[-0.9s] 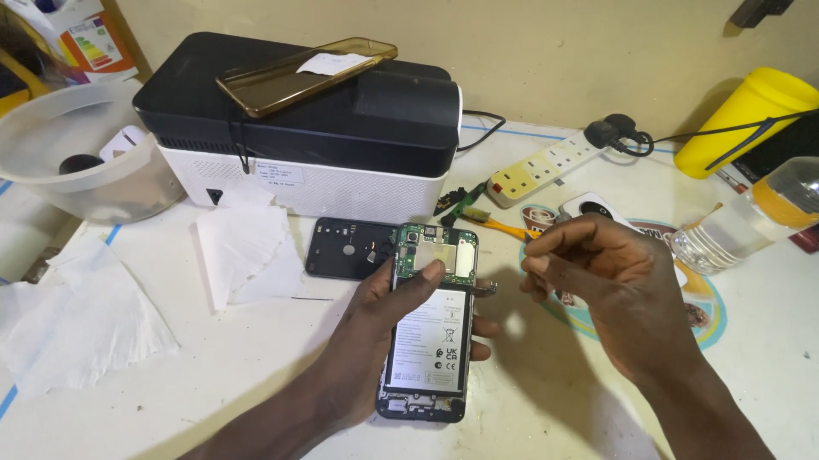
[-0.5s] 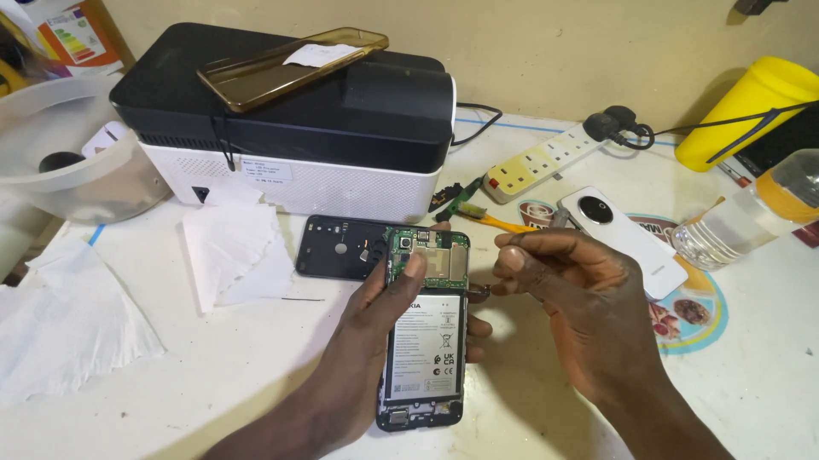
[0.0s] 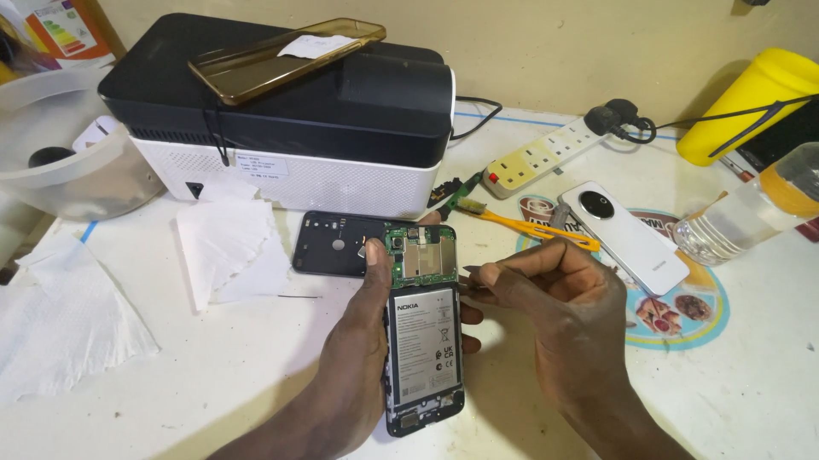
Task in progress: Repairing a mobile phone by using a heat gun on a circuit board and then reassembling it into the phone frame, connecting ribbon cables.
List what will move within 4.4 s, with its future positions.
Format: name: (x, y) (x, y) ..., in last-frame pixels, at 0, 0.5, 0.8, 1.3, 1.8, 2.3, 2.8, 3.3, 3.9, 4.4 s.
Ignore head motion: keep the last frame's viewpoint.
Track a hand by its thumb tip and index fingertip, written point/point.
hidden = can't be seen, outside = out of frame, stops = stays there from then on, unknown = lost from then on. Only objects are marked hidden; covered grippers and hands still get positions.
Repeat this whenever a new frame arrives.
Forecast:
opened Nokia phone frame with battery: (424, 330) (426, 332) (431, 334) (434, 338) (435, 336) (428, 333) (424, 334) (425, 340) (428, 354) (427, 356)
green circuit board with copper foil: (422, 256) (426, 258) (430, 259) (434, 260) (436, 259) (430, 258) (425, 262) (430, 267) (451, 282) (481, 236)
small metal pry tool: (471, 270) (469, 274) (471, 273) (471, 275) (473, 272) (473, 270) (472, 275) (488, 279) (509, 285) (509, 285)
left hand: (366, 247)/(463, 270) (372, 252)/(452, 240) (377, 252)/(465, 268) (385, 257)/(469, 261) (385, 255)/(469, 258) (372, 251)/(467, 258) (364, 239)/(467, 269) (369, 236)/(475, 273) (379, 239)/(489, 312) (381, 238)/(483, 302)
right hand: (487, 270)/(502, 276) (485, 269)/(502, 276) (484, 269)/(500, 271) (485, 273)/(499, 273) (487, 270)/(499, 268) (490, 269)/(509, 274) (487, 271)/(505, 279) (503, 253)/(501, 242) (463, 311)/(467, 253) (518, 248)/(506, 232)

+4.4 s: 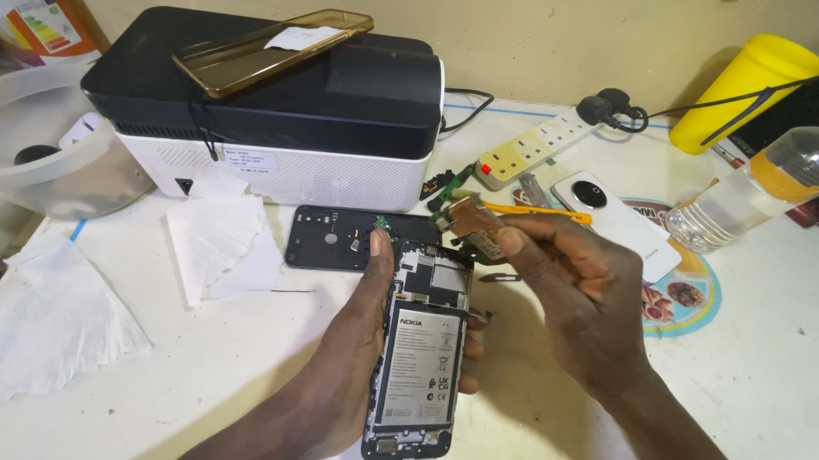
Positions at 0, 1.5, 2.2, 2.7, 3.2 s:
opened Nokia phone frame with battery: (418, 350) (367, 303) (375, 312) stops
green circuit board with copper foil: (471, 229) (442, 283) (444, 293) (442, 301) (442, 301)
left hand: (369, 233)/(474, 296) (427, 267)/(408, 234) (445, 292)/(429, 248) (444, 295)/(425, 246) (442, 293)/(420, 247)
right hand: (507, 240)/(496, 225) (462, 285)/(446, 256) (471, 258)/(478, 262) (450, 283)/(446, 263) (446, 279)/(445, 265)

